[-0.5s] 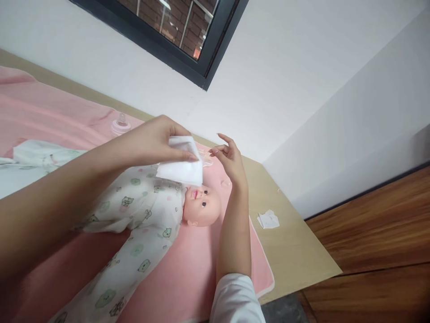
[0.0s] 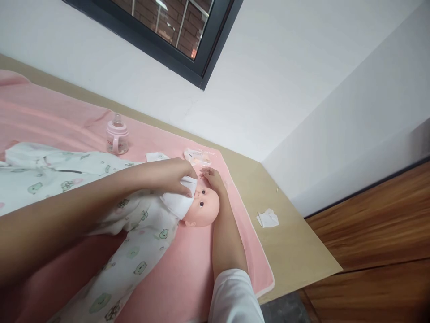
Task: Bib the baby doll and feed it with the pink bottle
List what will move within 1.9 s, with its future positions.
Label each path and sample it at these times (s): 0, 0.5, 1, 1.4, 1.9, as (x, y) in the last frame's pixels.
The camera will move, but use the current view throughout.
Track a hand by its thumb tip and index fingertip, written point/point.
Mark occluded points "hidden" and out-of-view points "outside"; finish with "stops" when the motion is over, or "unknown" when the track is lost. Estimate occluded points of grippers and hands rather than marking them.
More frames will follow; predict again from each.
left hand: (188, 192)/(180, 189) (189, 194)/(183, 194) (187, 192)/(181, 192) (186, 189)/(178, 189) (183, 184)/(179, 186)

